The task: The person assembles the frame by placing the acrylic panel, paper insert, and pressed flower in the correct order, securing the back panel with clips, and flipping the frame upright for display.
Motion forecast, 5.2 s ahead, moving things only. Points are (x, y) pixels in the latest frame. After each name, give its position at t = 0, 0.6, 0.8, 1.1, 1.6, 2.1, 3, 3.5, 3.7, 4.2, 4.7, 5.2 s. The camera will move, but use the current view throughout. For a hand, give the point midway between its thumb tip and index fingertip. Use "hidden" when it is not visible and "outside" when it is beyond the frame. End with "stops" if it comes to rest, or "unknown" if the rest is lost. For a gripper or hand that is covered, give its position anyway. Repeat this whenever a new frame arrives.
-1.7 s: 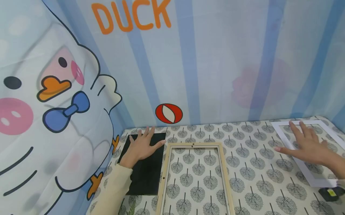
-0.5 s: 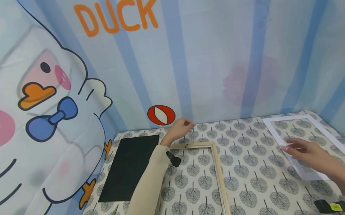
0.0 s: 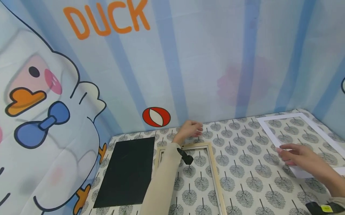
clear acrylic panel: (249, 162) (249, 162) (249, 162) (249, 162) (249, 160) (252, 159) (248, 157) (241, 157) (236, 158) (224, 163) (210, 171) (198, 176)
left hand: (199, 124) (202, 123) (203, 123) (206, 126) (209, 128) (212, 128) (208, 125) (200, 126) (196, 127) (185, 134) (175, 141) (167, 149)
right hand: (270, 144) (270, 146) (270, 146) (267, 149) (266, 150) (273, 148) (271, 146) (264, 147) (260, 147) (249, 154) (236, 168) (224, 177)

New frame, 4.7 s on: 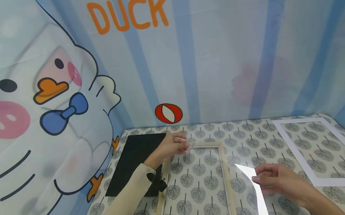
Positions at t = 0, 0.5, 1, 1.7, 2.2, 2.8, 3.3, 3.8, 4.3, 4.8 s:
clear acrylic panel: (222, 170) (210, 174) (201, 178) (196, 181) stops
left hand: (186, 139) (177, 146) (171, 153) (167, 159) stops
right hand: (248, 170) (235, 178) (227, 186) (220, 188) (221, 189) (220, 188) (219, 184) (221, 188) (221, 187) (222, 184)

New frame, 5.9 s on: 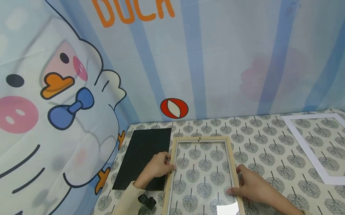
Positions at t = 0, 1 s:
left hand: (174, 158) (179, 145)
right hand: (225, 177) (239, 161)

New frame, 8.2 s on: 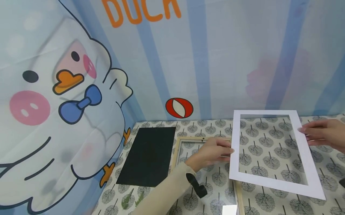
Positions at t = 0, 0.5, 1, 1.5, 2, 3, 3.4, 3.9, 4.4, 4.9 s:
white paper mat insert: (271, 148) (240, 150) (223, 156) (208, 166) (201, 174) (203, 178) (204, 175) stops
left hand: (228, 145) (204, 146) (188, 153) (176, 161) (171, 168) (173, 171) (174, 169) stops
right hand: (288, 126) (262, 130) (246, 136) (233, 148) (227, 155) (226, 156) (226, 155) (226, 157) (227, 157) (228, 155)

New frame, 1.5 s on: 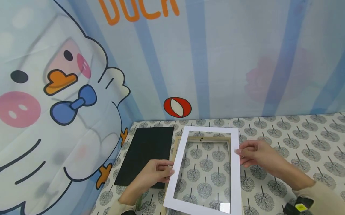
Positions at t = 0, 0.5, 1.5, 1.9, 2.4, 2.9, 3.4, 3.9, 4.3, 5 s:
white paper mat insert: (206, 167) (200, 175) (201, 179) (202, 176) stops
left hand: (174, 162) (169, 169) (171, 172) (172, 170) (174, 171) (173, 169) (172, 168) (172, 168) (171, 166) (158, 163)
right hand: (232, 148) (225, 155) (225, 157) (225, 155) (225, 157) (226, 157) (227, 155) (227, 154) (226, 151) (221, 153)

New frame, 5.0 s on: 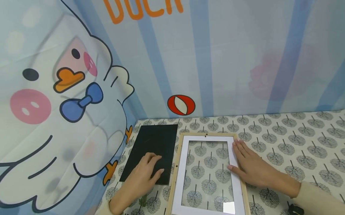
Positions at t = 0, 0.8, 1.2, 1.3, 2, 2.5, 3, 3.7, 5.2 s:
green pressed flower sprig: hidden hidden hidden hidden hidden hidden (134, 192) (165, 172) (210, 157)
left hand: (163, 160) (147, 174) (141, 185) (140, 190) (136, 198) (134, 198) (143, 183) (171, 166) (208, 148)

